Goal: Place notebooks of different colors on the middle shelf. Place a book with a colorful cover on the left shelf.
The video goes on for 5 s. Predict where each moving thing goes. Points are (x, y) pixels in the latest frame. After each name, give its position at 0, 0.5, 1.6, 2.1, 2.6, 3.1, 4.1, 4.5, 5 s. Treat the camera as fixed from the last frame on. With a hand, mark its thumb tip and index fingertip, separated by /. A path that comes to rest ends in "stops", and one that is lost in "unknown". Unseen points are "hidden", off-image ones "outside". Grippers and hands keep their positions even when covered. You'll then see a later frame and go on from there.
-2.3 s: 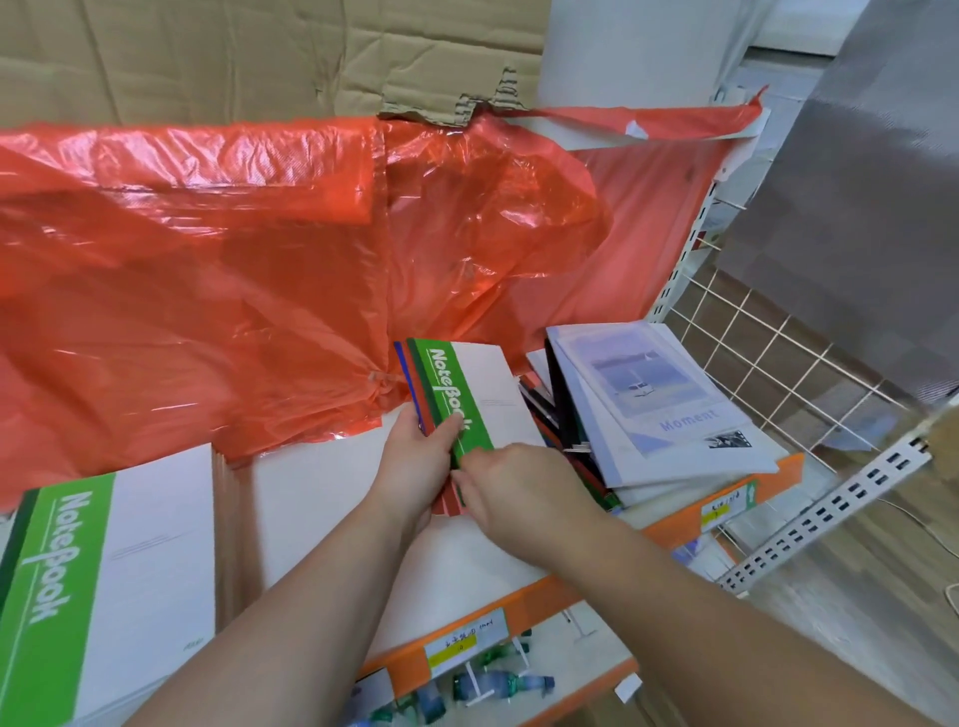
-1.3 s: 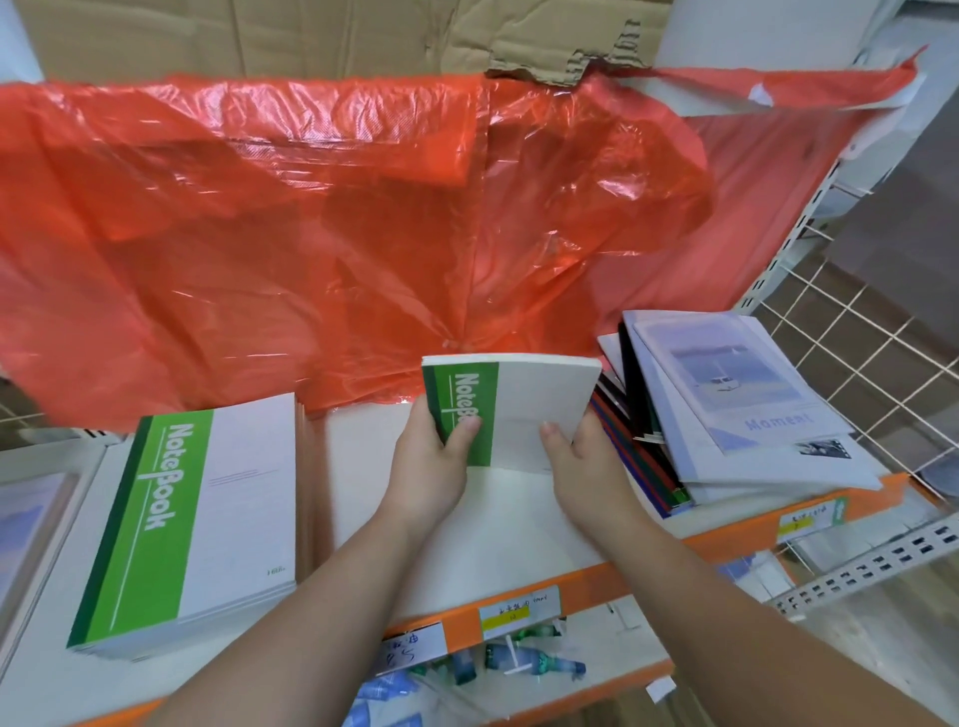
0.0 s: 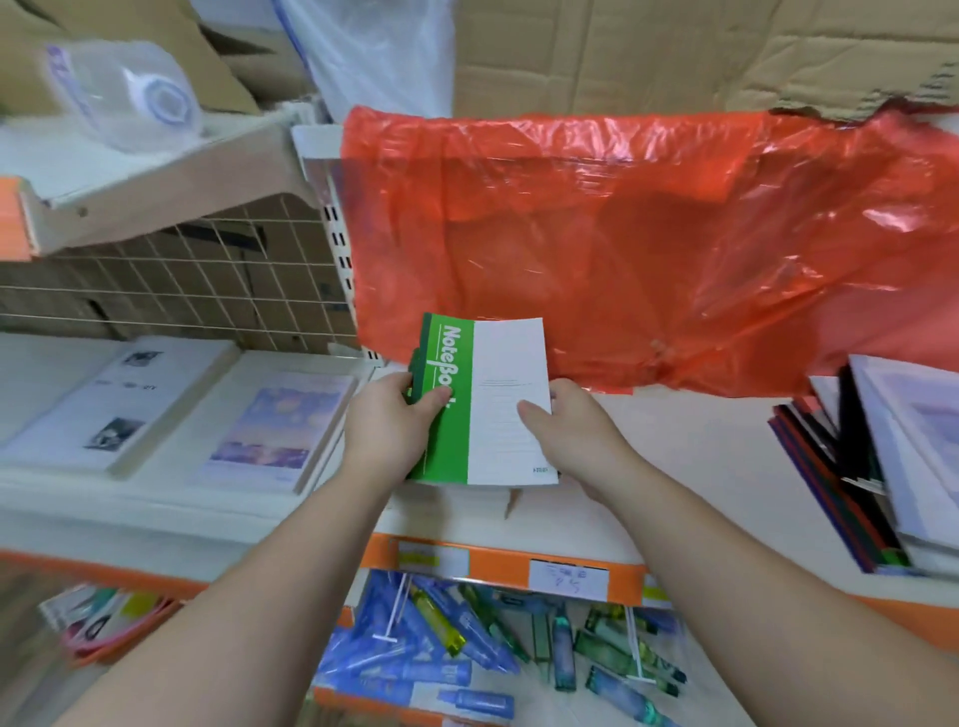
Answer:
bunch of notebooks with green-and-white cover: (482, 400) (450, 406) (455, 414) stops
pastel "Moment" book: (926, 420) (926, 420) (926, 420) (926, 420) (926, 420) outside (914, 443) (883, 430) (796, 409)
left hand: (442, 382)/(432, 388) (411, 388)/(401, 396) (413, 396)/(400, 409) (543, 407)/(528, 370) (750, 467)/(718, 418) (771, 469)/(743, 421) (866, 468)/(871, 468) (838, 427)/(840, 414) (733, 408)/(732, 396)
right hand: (524, 400)/(522, 395) (486, 403)/(486, 406) (493, 412)/(499, 423) (572, 417)/(593, 395) (784, 468)/(809, 433) outside outside (956, 460)/outside (854, 422)/(849, 448)

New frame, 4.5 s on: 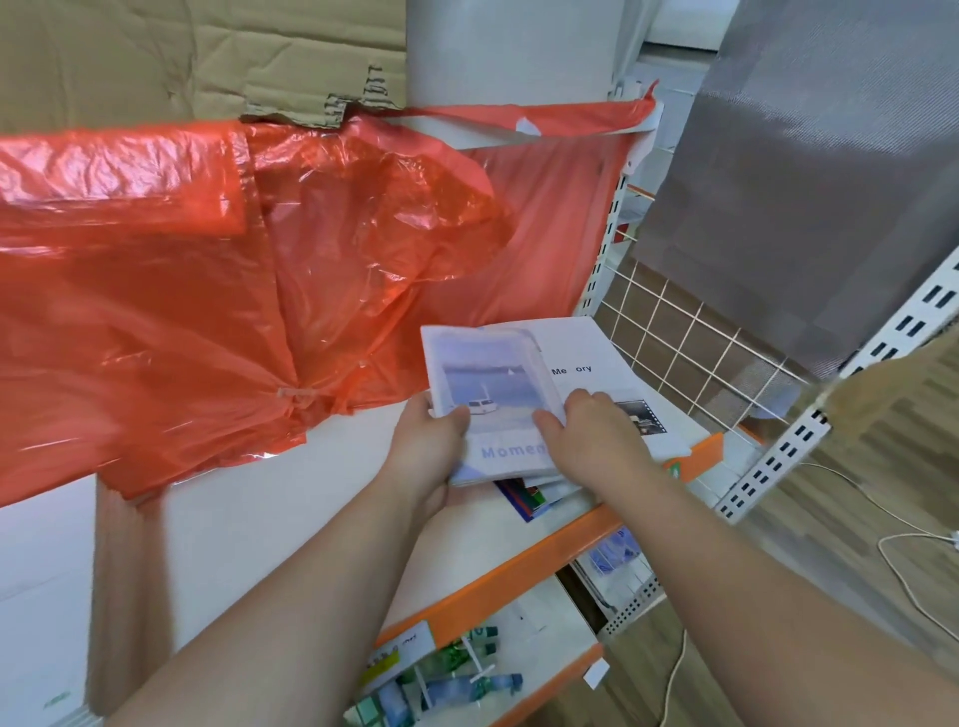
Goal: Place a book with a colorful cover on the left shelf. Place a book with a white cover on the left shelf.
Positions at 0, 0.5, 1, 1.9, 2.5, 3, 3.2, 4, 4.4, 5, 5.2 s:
pastel "Moment" book: (491, 402) (403, 431) outside outside outside outside outside outside stops
left hand: (464, 412)/(462, 399) (361, 445)/(359, 430) outside outside outside outside outside outside outside (343, 524)/(307, 472) (395, 504)/(363, 458)
right hand: (541, 404)/(570, 414) (459, 415)/(462, 441) (29, 561)/(34, 597) outside outside outside outside outside outside (383, 501)/(408, 449) (427, 486)/(449, 441)

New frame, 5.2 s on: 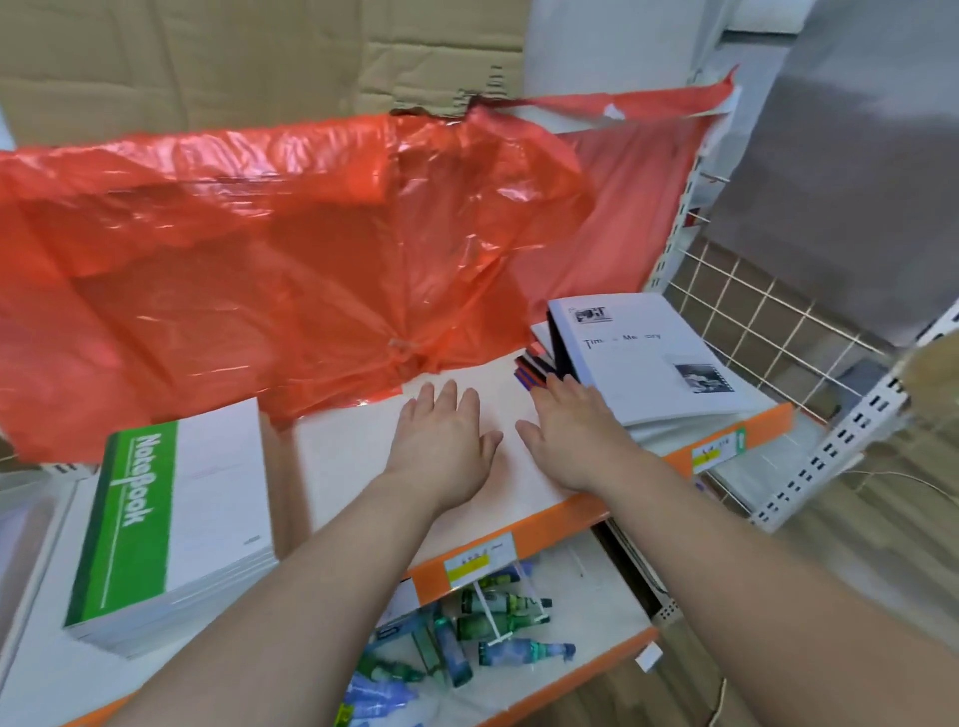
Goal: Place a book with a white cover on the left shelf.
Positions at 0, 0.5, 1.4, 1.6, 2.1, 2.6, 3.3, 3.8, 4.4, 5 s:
white "Time Memory" book: (644, 357) (633, 358) (636, 370) (636, 375) (617, 368) (416, 424) outside outside outside outside
left hand: (493, 428)/(465, 394) (604, 398)/(579, 376) (593, 369)/(592, 368) (588, 368)/(592, 361) (552, 388)/(549, 383) (324, 445)/(334, 437) outside outside outside outside
right hand: (519, 418)/(535, 388) (645, 391)/(665, 374) (673, 378)/(712, 382) (677, 380)/(716, 385) (684, 378)/(682, 394) (484, 417)/(474, 435) outside outside outside outside

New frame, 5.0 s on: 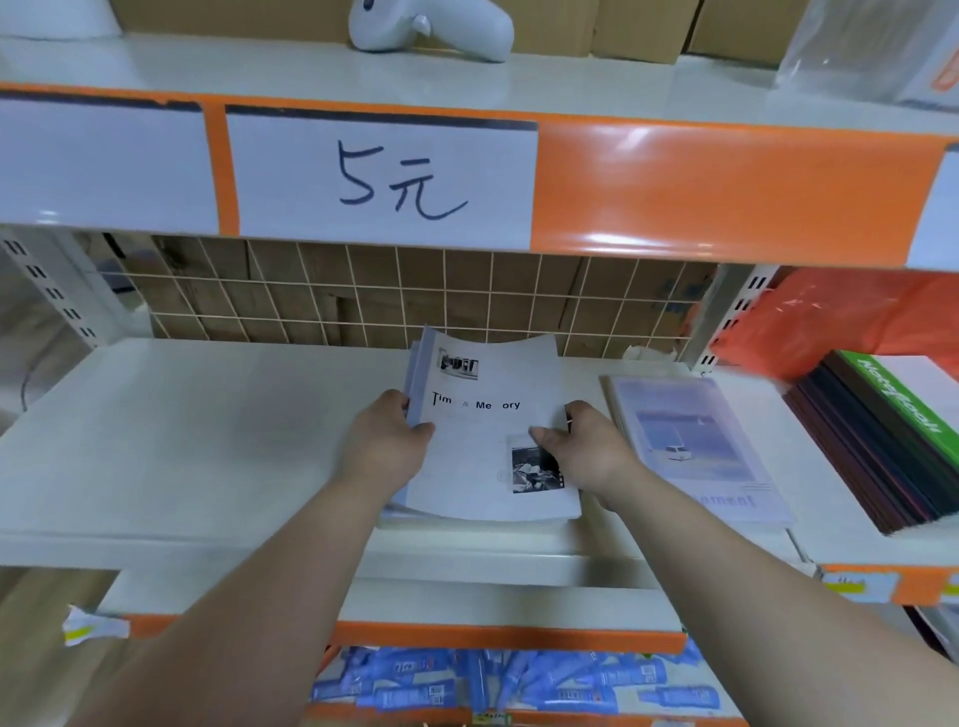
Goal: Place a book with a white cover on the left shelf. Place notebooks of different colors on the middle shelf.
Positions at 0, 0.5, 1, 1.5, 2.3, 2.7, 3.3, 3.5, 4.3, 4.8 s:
left hand: (427, 419)/(411, 417) (422, 425)/(398, 432) (414, 427)/(393, 435) (411, 426)/(390, 436) (409, 432)/(388, 439) (490, 431)/(469, 380) (731, 449)/(701, 383) (898, 485)/(843, 412) outside outside
right hand: (534, 424)/(554, 428) (531, 430)/(557, 425) (529, 431)/(557, 425) (527, 432)/(553, 444) (528, 434)/(549, 450) (518, 435)/(535, 391) (758, 457)/(766, 410) (927, 478)/(930, 424) outside outside

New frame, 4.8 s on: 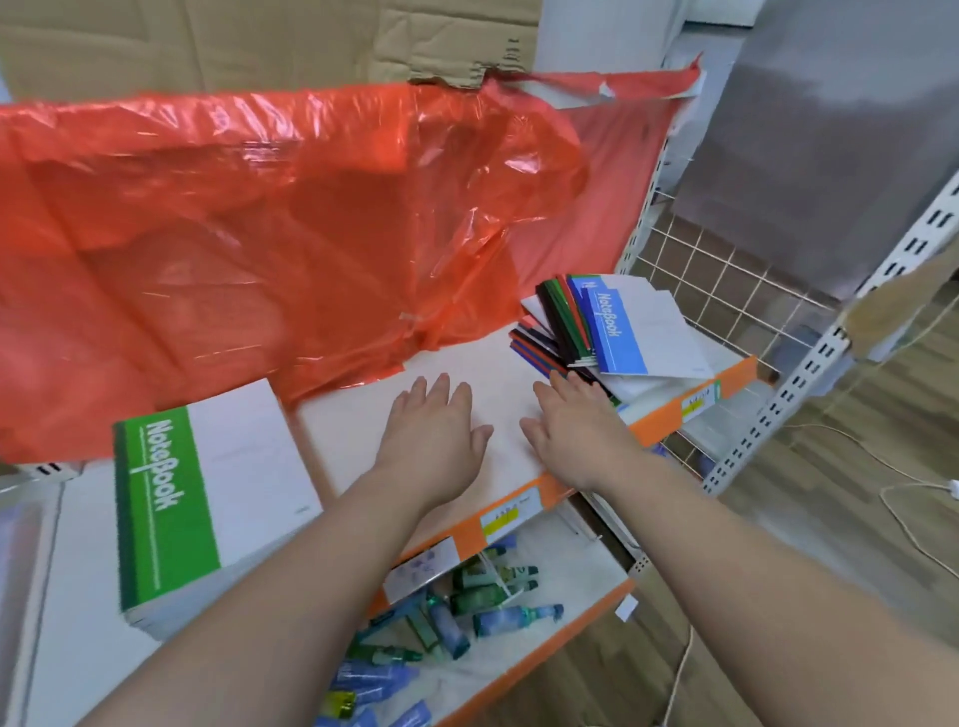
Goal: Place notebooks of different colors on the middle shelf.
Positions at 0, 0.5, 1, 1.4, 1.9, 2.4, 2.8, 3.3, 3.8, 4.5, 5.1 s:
blue-and-white notebook: (644, 331) (634, 334) (551, 349) (522, 367) (503, 380) (515, 418) (515, 425) (520, 427) (499, 416) (518, 429) (519, 430)
blue-and-white notebook: (614, 285) (614, 285) (614, 285) (634, 299) (565, 310) (519, 336) (518, 335) (522, 334) (501, 346) hidden hidden
green-and-white notebook: hidden hidden hidden hidden (627, 299) (628, 301) (629, 302) (627, 302) (539, 329) (520, 342) (521, 343)
left hand: (484, 425)/(459, 385) (513, 392)/(483, 364) (529, 328)/(546, 350) (495, 361)/(506, 344) (496, 356)/(502, 345) (482, 364)/(490, 348) (480, 362)/(486, 346) (483, 358)/(489, 344) (485, 338)/(497, 338) (484, 359)/(491, 343) (484, 359)/(490, 345)
right hand: (525, 417)/(538, 383) (591, 382)/(595, 336) (570, 387)/(541, 348) (598, 353)/(619, 338) (581, 410)/(580, 386) (584, 349)/(603, 327) (590, 345)/(607, 347) (602, 335)/(610, 341) (561, 419)/(549, 395) (586, 352)/(605, 347) (607, 352)/(606, 338)

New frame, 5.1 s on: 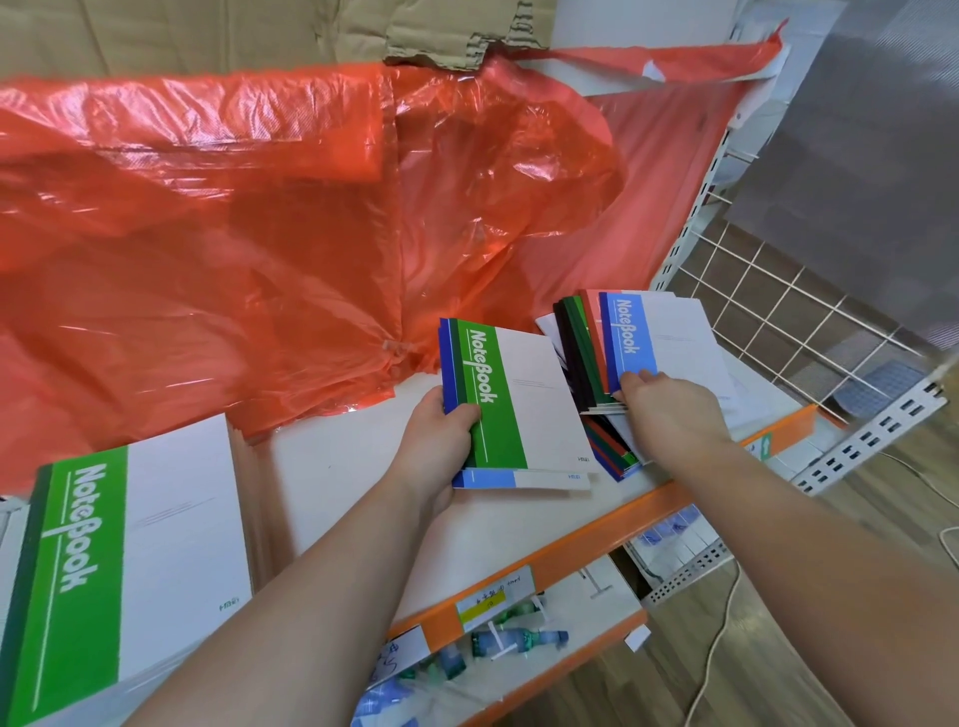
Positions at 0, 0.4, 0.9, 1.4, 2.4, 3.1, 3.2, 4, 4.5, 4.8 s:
blue-and-white notebook: (518, 478) (519, 482) (522, 483) (498, 507) hidden hidden hidden hidden hidden hidden
blue-and-white notebook: (664, 349) (664, 354) (586, 372) (502, 410) (471, 401) (175, 510) (132, 551) (82, 571) (94, 571) (99, 570)
left hand: (474, 406)/(484, 387) (474, 411)/(483, 392) (477, 410)/(485, 393) (463, 421)/(463, 400) (431, 420)/(427, 395) (137, 491)/(95, 497) (95, 521)/(63, 526) (68, 533)/(29, 560) (68, 539)/(30, 560) (67, 543)/(32, 565)
right hand: (630, 399)/(630, 380) (627, 410)/(632, 393) (578, 433)/(573, 400) (535, 409)/(536, 391) (509, 418)/(503, 406) (281, 451)/(275, 426) (245, 472)/(241, 459) (198, 488)/(226, 502) (202, 494)/(237, 491) (205, 493)/(246, 490)

